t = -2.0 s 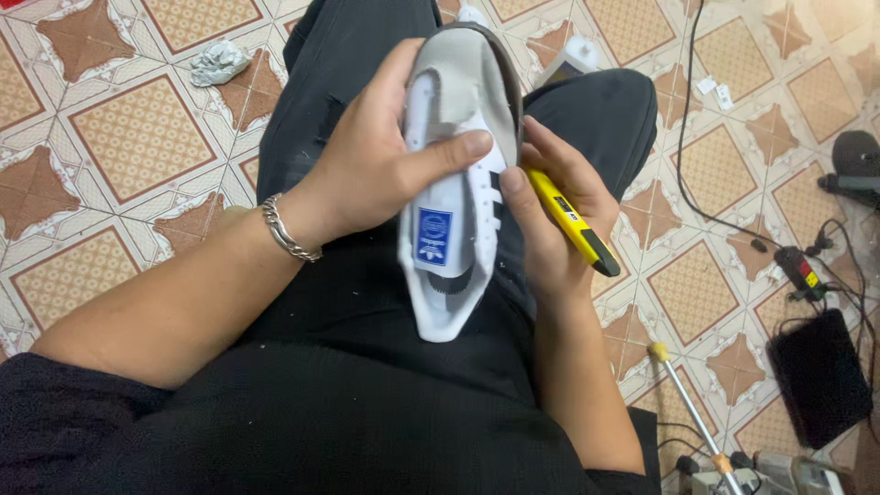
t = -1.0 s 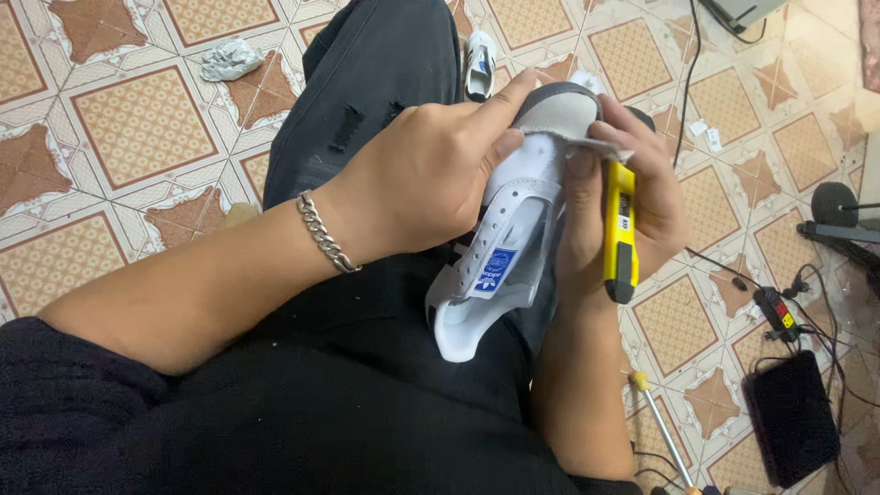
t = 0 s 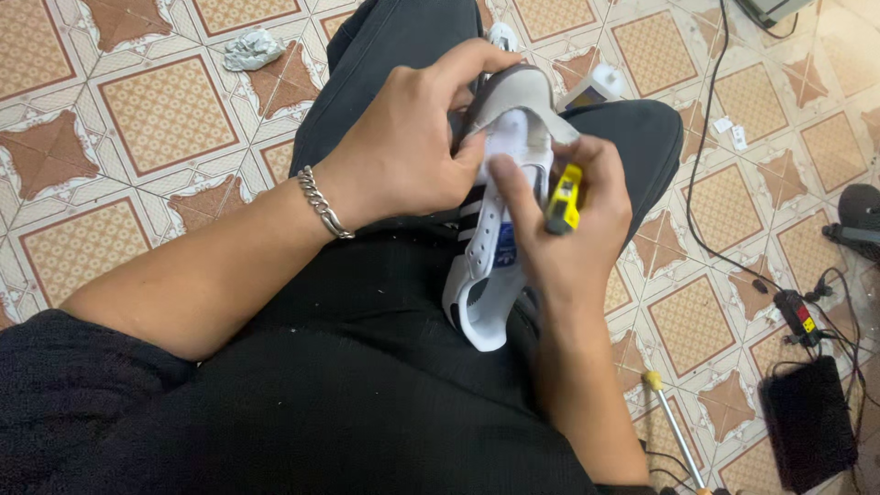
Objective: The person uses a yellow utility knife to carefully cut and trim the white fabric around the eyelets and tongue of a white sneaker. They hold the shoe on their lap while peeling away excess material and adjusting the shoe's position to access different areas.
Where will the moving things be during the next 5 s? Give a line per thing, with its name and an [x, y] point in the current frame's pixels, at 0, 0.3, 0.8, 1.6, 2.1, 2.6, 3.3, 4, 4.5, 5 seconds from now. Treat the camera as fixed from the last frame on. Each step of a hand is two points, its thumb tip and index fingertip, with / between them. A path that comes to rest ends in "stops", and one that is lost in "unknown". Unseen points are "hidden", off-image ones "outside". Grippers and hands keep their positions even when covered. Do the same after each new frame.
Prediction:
white sneaker with black stripes and grey toe: [498, 206] [488, 211] [481, 203] [478, 206] [475, 215] [454, 226] [440, 211] stops
yellow utility knife: [564, 199] [560, 196] [532, 190] [438, 229] [441, 230] [483, 248] [436, 217] [450, 220] [436, 212] [446, 212]
left hand: [480, 134]/[519, 71] [473, 139]/[519, 84] [479, 108]/[512, 58] [399, 191]/[385, 188] [406, 211]/[408, 195] [389, 217]/[400, 211] [381, 203]/[389, 197] [360, 200]/[363, 220] [380, 213]/[374, 207] [375, 212]/[374, 210]
right hand: [502, 158]/[554, 164] [494, 156]/[543, 159] [487, 153]/[519, 162] [424, 218]/[423, 193] [407, 223]/[428, 214] [466, 242]/[449, 222] [435, 183]/[427, 174] [410, 206]/[413, 182] [390, 201]/[414, 195] [396, 206]/[414, 207]

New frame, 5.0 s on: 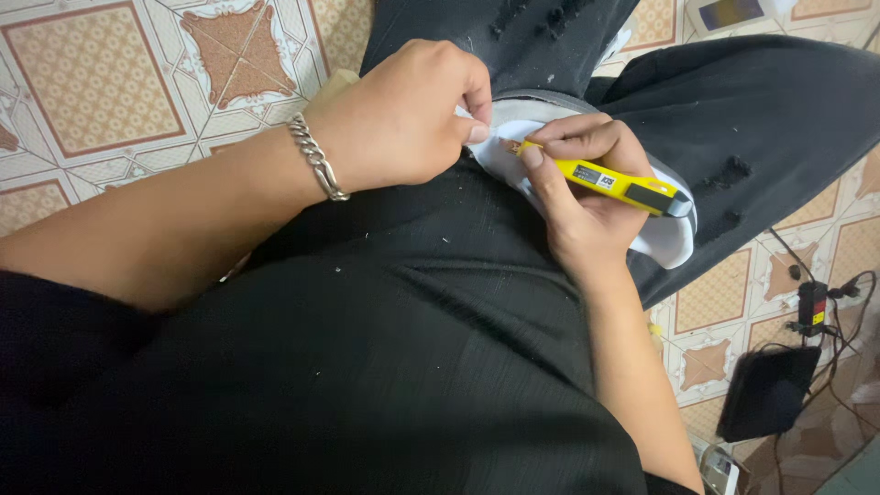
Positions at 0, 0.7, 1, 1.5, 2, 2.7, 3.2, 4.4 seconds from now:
yellow utility knife: [601, 179] [586, 177] [589, 180] [587, 179] [592, 182] [591, 184] [582, 181] [579, 184]

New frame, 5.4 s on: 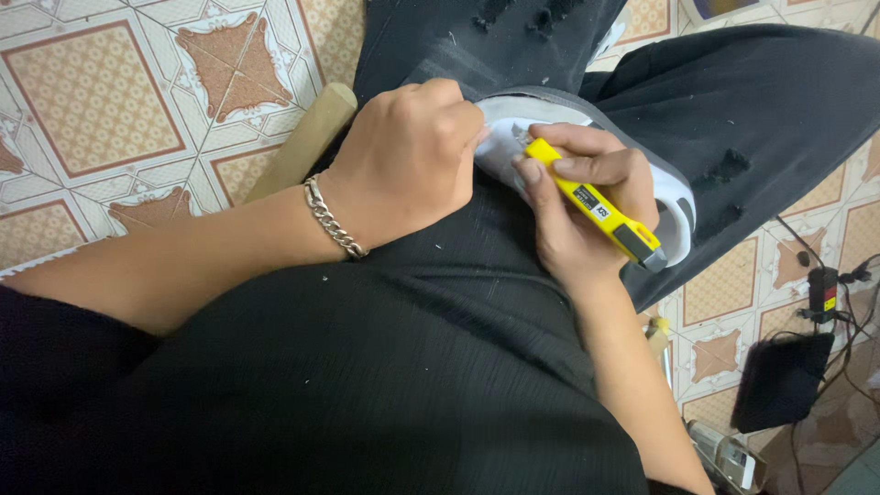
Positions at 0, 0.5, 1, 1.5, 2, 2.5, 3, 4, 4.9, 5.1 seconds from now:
yellow utility knife: [594, 202] [570, 194] [569, 184] [557, 186] [557, 191] [562, 186] [563, 185] [573, 181] [570, 180] [576, 184]
left hand: [467, 131]/[444, 152] [470, 129]/[453, 136] [472, 132]/[462, 129] [474, 139]/[466, 146] [476, 136]/[465, 142] [477, 133]/[468, 134] stops
right hand: [530, 159]/[571, 174] [506, 157]/[532, 165] [504, 150]/[529, 156] [493, 158]/[521, 167] [501, 156]/[525, 170] [501, 150]/[529, 169] [503, 150]/[528, 168] [512, 148]/[542, 162] [509, 144]/[538, 160] [517, 148]/[546, 163]

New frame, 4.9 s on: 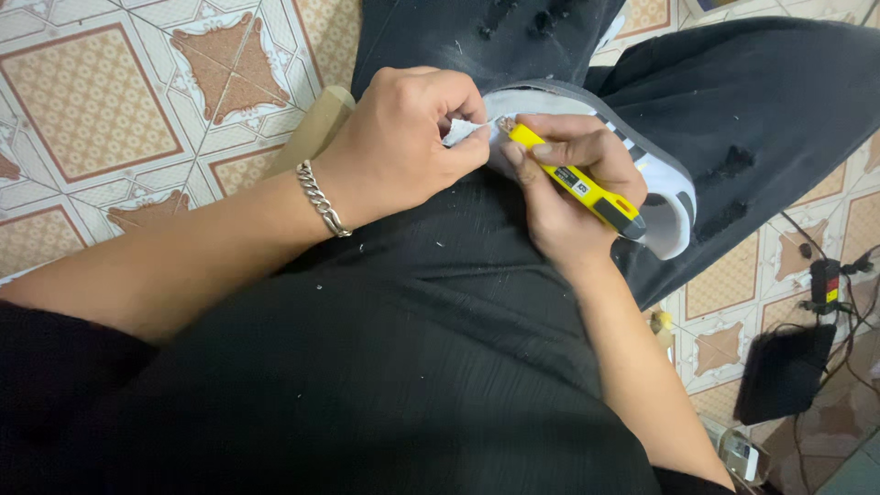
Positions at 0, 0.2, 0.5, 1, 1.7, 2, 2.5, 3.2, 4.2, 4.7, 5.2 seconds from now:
yellow utility knife: [575, 180] [581, 184] [620, 194] [583, 190] [575, 185] [566, 193] [575, 190] stops
left hand: [477, 129]/[471, 131] [480, 131]/[472, 131] [507, 134]/[497, 111] [483, 117]/[481, 127] [477, 119]/[470, 125] stops
right hand: [512, 145]/[542, 160] [520, 148]/[550, 163] [565, 146]/[601, 157] [523, 149]/[550, 156] [514, 147]/[530, 156] [510, 153]/[529, 173] [514, 153]/[536, 172] stops

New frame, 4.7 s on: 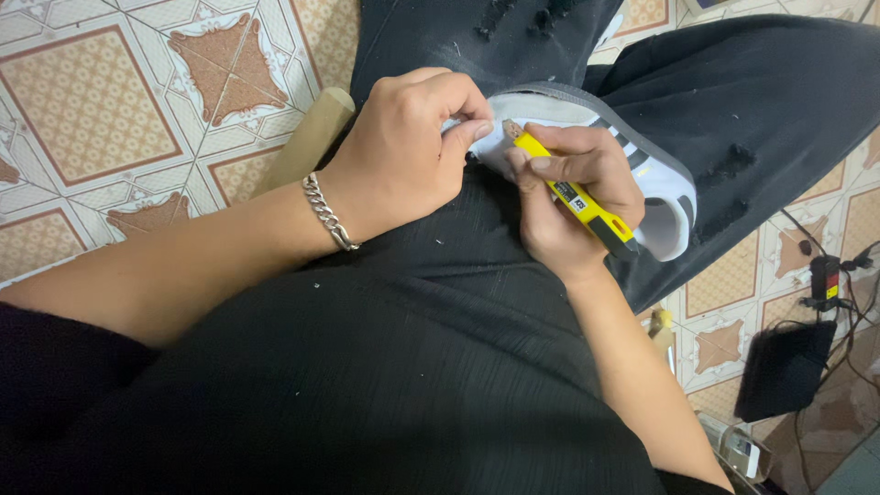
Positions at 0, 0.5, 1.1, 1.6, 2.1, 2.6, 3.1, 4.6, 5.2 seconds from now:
white sneaker with black stripes and grey toe: [583, 154] [584, 155] [583, 152] [577, 167] [588, 159] [583, 152] [599, 157] [567, 130] [569, 130]
yellow utility knife: [573, 194] [575, 192] [575, 190] [642, 216] [635, 253] [564, 189] [584, 193] [572, 200] [566, 192]
left hand: [477, 124]/[474, 130] [476, 127]/[472, 133] [480, 124]/[475, 128] [507, 147]/[481, 127] [444, 120]/[462, 127] [489, 105]/[492, 105] [503, 126]/[500, 122] [471, 146]/[491, 103] [466, 153]/[490, 110]
right hand: [519, 151]/[541, 173] [515, 151]/[540, 172] [520, 149]/[541, 165] [597, 173]/[628, 188] [599, 227]/[637, 139] [497, 161]/[515, 140] [516, 175]/[527, 161] [514, 163]/[545, 183] [505, 156]/[538, 171]

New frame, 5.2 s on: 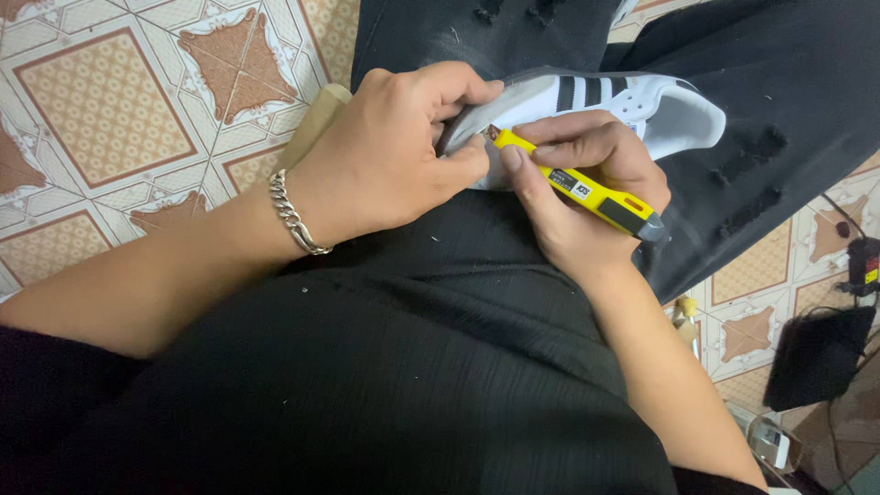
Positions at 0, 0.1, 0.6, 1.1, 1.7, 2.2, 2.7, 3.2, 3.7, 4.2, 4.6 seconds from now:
right hand: [511, 149]/[546, 164] [513, 149]/[544, 165] [502, 157]/[538, 178] [511, 156]/[540, 184] [512, 162]/[548, 188] [509, 159]/[540, 171] [523, 153]/[557, 180] [512, 156]/[545, 176] stops

